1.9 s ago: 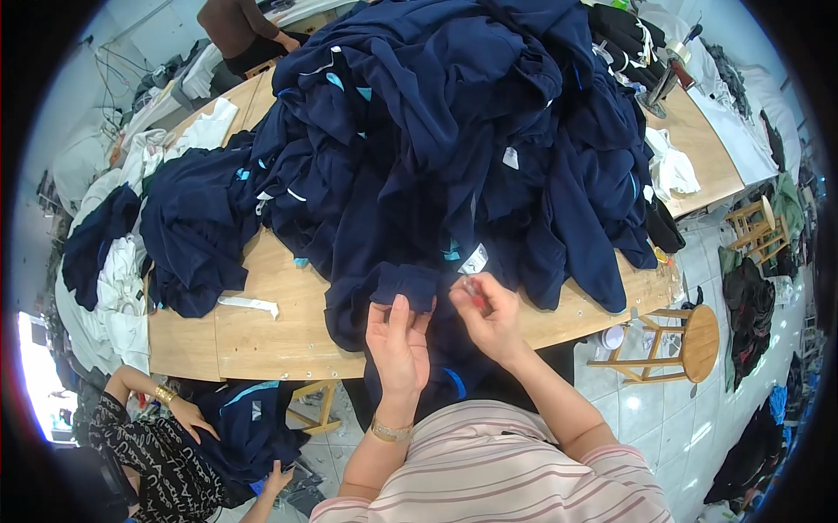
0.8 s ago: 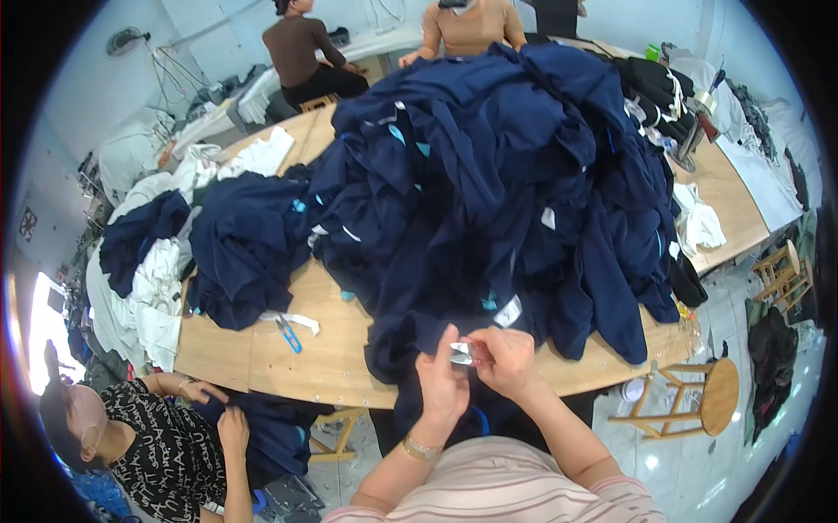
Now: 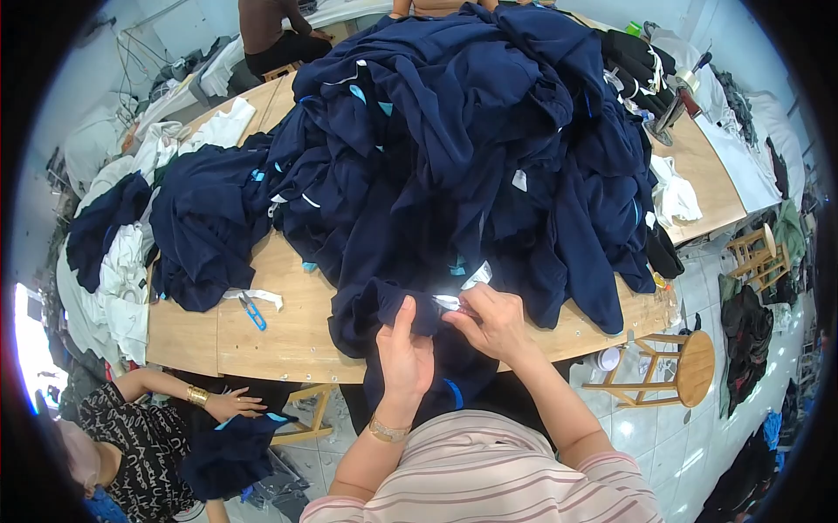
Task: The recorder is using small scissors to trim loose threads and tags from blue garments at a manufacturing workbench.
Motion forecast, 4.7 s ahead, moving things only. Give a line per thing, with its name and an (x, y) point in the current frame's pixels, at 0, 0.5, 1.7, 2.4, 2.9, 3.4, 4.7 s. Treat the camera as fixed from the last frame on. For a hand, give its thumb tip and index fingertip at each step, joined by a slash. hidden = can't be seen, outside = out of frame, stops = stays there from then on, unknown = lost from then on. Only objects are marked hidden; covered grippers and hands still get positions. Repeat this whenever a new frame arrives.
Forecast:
red-handled thread snips: (456, 306) (453, 306) (453, 310) (450, 315) (449, 315) (454, 317) (473, 286)
right hand: (443, 317)/(464, 305) (441, 319)/(463, 304) (443, 320)/(465, 314) (438, 326)/(463, 318) (438, 327)/(465, 317) (441, 329)/(467, 318) (454, 291)/(463, 279)

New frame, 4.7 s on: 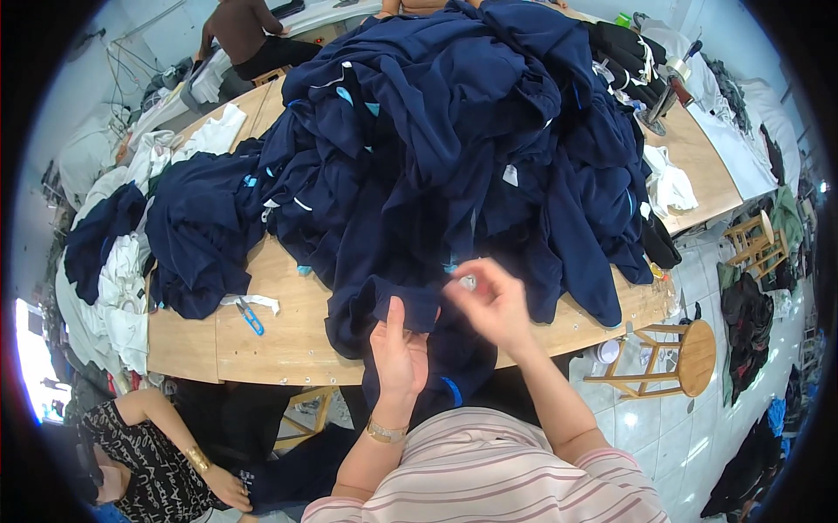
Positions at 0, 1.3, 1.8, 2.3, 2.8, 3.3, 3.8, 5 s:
red-handled thread snips: (469, 284) (476, 285) (451, 308) (450, 304) (452, 303) (471, 282) (467, 320) (452, 307)
left hand: (389, 301)/(412, 298) (400, 301)/(412, 299) (399, 301)/(410, 303) (402, 303)/(411, 302) stops
right hand: (450, 289)/(459, 276) (452, 301)/(450, 301) (441, 320)/(460, 309) (440, 315)/(461, 304) (441, 317)/(463, 301) (449, 297)/(459, 277) (446, 312)/(449, 301) (440, 322)/(464, 307)

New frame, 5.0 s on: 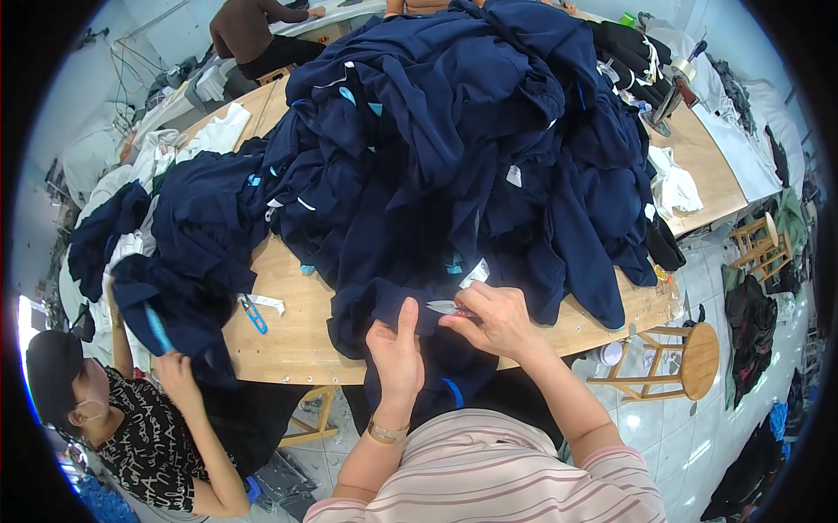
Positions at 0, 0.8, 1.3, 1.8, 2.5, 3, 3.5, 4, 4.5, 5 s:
red-handled thread snips: (452, 309) (457, 321) (447, 300) (446, 302) (447, 300) (458, 310) (491, 267) (498, 265) (463, 294) (468, 296)
left hand: (406, 303)/(412, 304) (389, 305)/(413, 304) (416, 308)/(419, 293) (422, 311)/(421, 300) (416, 310)/(414, 294) (409, 304)/(410, 304) (390, 300)/(402, 305) (438, 308)/(428, 274) (439, 323)/(428, 316) (423, 313)/(423, 293)
right hand: (440, 323)/(464, 308) (435, 308)/(439, 300) (440, 310)/(457, 305) (436, 317)/(459, 305) (442, 310)/(461, 300) (455, 295)/(453, 284) (472, 270)/(480, 290) (486, 266)/(488, 287) (448, 295)/(454, 284) (449, 313)/(455, 303)

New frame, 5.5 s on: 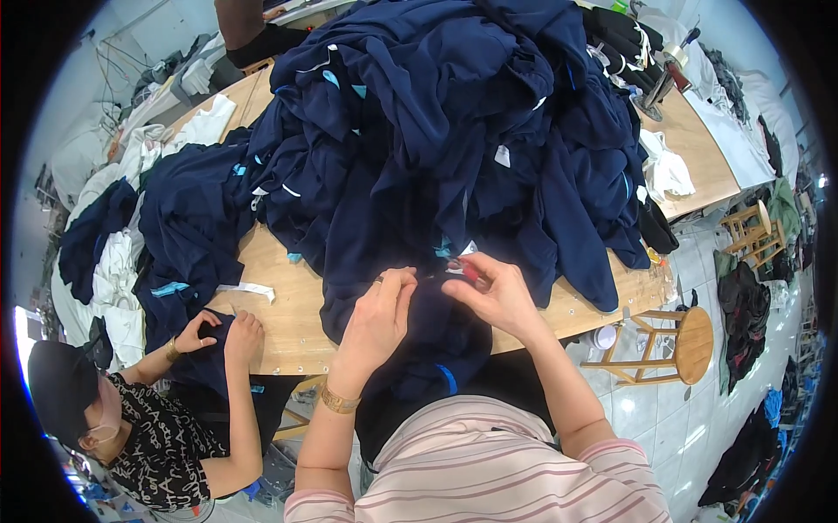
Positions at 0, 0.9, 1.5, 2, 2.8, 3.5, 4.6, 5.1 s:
red-handled thread snips: (465, 272) (448, 282) (473, 235) (479, 231) (444, 244) (440, 260) (459, 233) (465, 259)
navy blue garment: (422, 327) (417, 329) (418, 309) (443, 323) (426, 330) (419, 324) (423, 326) (420, 319)
left hand: (410, 287)/(409, 282) (412, 279)/(409, 275) (381, 257)/(372, 253) (441, 297)/(431, 279) (423, 286)/(417, 275) (389, 258)/(393, 267) (388, 260)/(393, 272) (426, 278)/(412, 261)
right hand: (446, 286)/(461, 278) (445, 294)/(474, 281) (458, 254)/(460, 252) (455, 254)/(456, 254) (424, 259)/(432, 271) (439, 271)/(467, 266) (450, 247)/(458, 250) (447, 258)/(449, 245)

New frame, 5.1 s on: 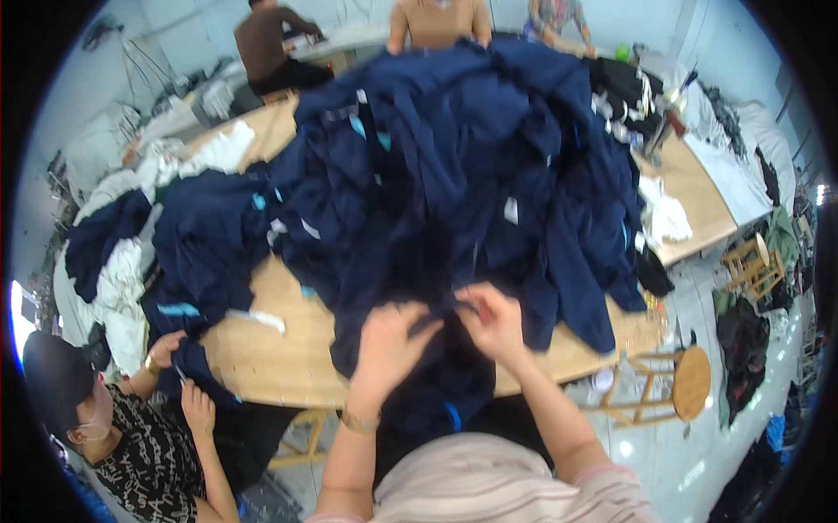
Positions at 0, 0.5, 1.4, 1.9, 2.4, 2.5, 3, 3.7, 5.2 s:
red-handled thread snips: (477, 310) (501, 303) (521, 285) (507, 300) (563, 263) (553, 286) (522, 320) (517, 297) (477, 335)
navy blue garment: (432, 363) (433, 362) (445, 366) (444, 361) (451, 358) (453, 359) (460, 365) (465, 375) (450, 374)
left hand: (440, 325)/(428, 310) (381, 317)/(388, 290) (419, 344)/(422, 322) (420, 325)/(414, 316) (431, 325)/(417, 321) (427, 318)/(412, 316) (450, 347)/(450, 305) (472, 347)/(464, 342) (447, 317)/(442, 313)
right hand: (460, 308)/(462, 296) (475, 299)/(495, 277) (511, 297)/(515, 292) (468, 332)/(468, 282) (537, 257)/(532, 267) (516, 289)/(518, 284) (501, 324)/(503, 333) (504, 302)/(494, 306) (475, 337)/(488, 343)

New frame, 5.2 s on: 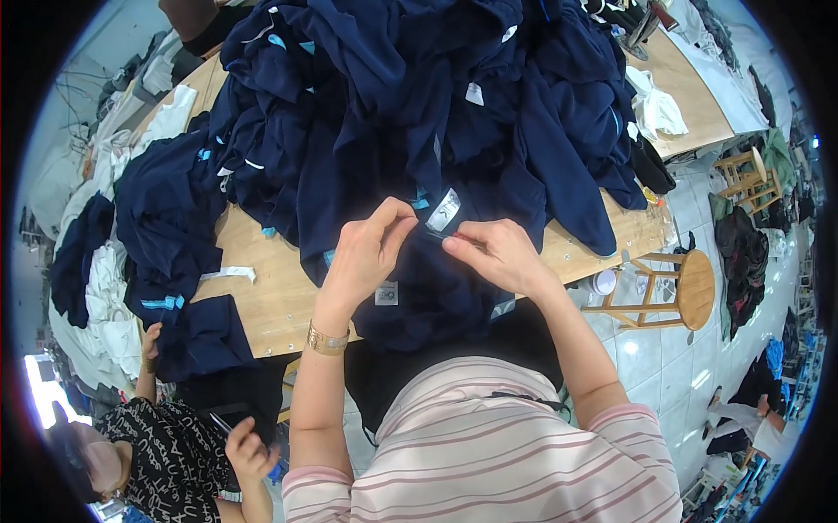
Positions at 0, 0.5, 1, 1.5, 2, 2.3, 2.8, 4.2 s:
red-handled thread snips: (452, 239) (438, 245) (463, 224) (449, 213) (453, 220) (430, 244) (428, 242) (444, 241)
left hand: (412, 223)/(404, 220) (413, 226)/(407, 222) (407, 219)/(402, 218) (406, 225)/(406, 229) (406, 235)/(399, 234) (404, 232)/(395, 233) (405, 226)/(396, 225) (426, 218)/(416, 218)
right hand: (448, 242)/(467, 247) (440, 249)/(465, 255) (441, 238)/(445, 238) (425, 230)/(431, 229) (446, 218)/(452, 233) (433, 247)/(462, 247) (428, 253)/(462, 246) (445, 246)/(478, 245)

